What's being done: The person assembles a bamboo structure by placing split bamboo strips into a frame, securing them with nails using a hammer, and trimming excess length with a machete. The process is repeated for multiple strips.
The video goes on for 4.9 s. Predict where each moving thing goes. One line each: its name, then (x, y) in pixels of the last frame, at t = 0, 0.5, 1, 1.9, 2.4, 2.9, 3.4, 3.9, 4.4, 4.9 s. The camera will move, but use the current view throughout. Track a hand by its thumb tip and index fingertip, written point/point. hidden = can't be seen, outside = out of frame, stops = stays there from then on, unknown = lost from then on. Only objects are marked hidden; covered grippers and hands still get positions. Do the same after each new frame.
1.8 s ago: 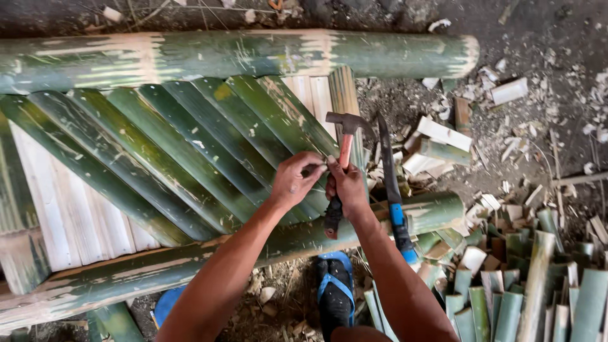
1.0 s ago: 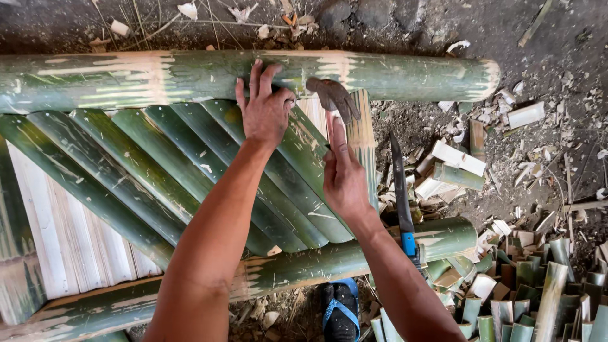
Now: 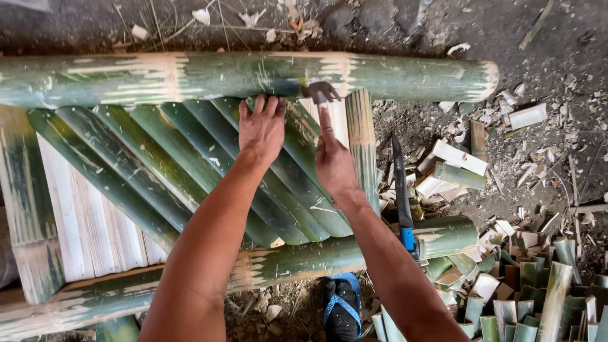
claw hammer with orange and black handle: (325, 119) (317, 112) (287, 204) (302, 234) (313, 257) stops
left hand: (275, 120)/(280, 94) (273, 124)/(279, 96) (227, 199)/(226, 179) outside outside outside outside outside outside outside
right hand: (325, 144)/(330, 108) (329, 139)/(335, 102) (291, 220)/(296, 204) outside outside outside outside outside outside outside

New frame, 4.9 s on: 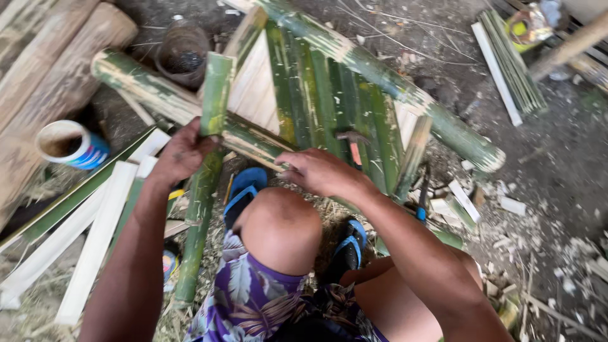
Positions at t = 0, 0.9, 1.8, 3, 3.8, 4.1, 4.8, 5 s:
machete with blue handle: (423, 198) hidden hidden (432, 207) (477, 227) (429, 216) (419, 225) (421, 222)
green bamboo strip: (209, 143) (236, 154) stops
green bamboo strip with pale inner face: (97, 239) (76, 263) (96, 264) (481, 90) (427, 214) (431, 213) (427, 215) (435, 205)
left hand: (219, 141)/(223, 128) (147, 226)/(136, 221) (167, 213)/(159, 201) (404, 108)/(398, 107) (384, 225)/(378, 222) (384, 226)/(383, 219) (381, 225)/(381, 218) (393, 219)/(387, 208)
right hand: (285, 178)/(279, 163) (210, 222)/(206, 200) (216, 225)/(216, 207) (421, 218)/(435, 215) (442, 244)/(451, 247) (416, 240)/(424, 243) (410, 242)/(417, 247) (406, 239)/(411, 245)

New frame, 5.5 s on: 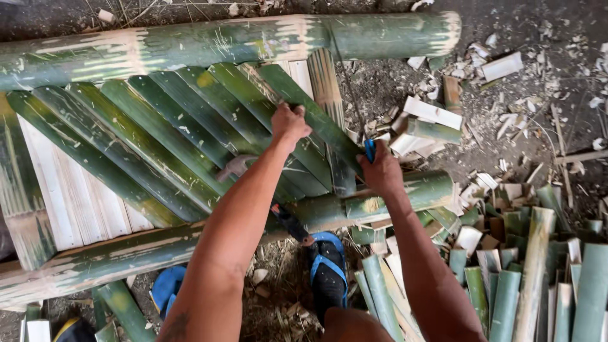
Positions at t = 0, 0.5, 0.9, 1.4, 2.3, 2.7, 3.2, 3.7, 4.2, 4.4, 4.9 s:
machete with blue handle: (356, 109) (363, 94) (339, 130) (335, 145) (334, 146) (355, 220) (395, 181) (503, 186) (383, 176) (365, 162) (390, 186)
green bamboo strip with pale inner face: (318, 119) (327, 119) (335, 126) (337, 123) (338, 124) (341, 137) (388, 181) (385, 178) (374, 187) (356, 205) (363, 212)
left hand: (303, 106)/(297, 101) (300, 109)/(312, 85) (306, 110)/(313, 84) (305, 109)/(313, 83) (305, 109)/(312, 83) (305, 111)/(308, 88) (345, 232)/(338, 214) (344, 232)/(337, 224) (348, 237)/(339, 218) (353, 235)/(341, 217) (347, 210)/(345, 209)
right hand: (360, 154)/(373, 144) (368, 143)/(379, 134) (341, 185)/(350, 171) (338, 192)/(347, 177) (338, 192)/(345, 186) (364, 267)/(374, 255) (388, 237)/(393, 229) (413, 241)/(422, 238) (377, 219)/(388, 214) (368, 222)/(381, 216) (392, 246)/(402, 240)

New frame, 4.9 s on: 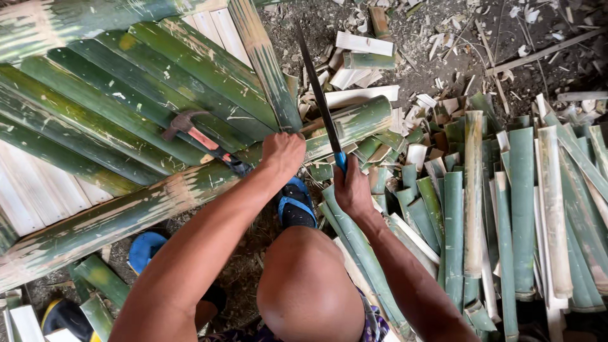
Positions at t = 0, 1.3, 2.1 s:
machete with blue handle: (324, 109) (317, 123) (312, 93)
green bamboo strip with pale inner face: (309, 144) (310, 141) (243, 100)
left hand: (292, 144)/(292, 145) (291, 146)/(289, 151) (220, 102)/(238, 85)
right hand: (337, 166)/(345, 159) (323, 162)/(332, 156) (323, 152)/(332, 132)

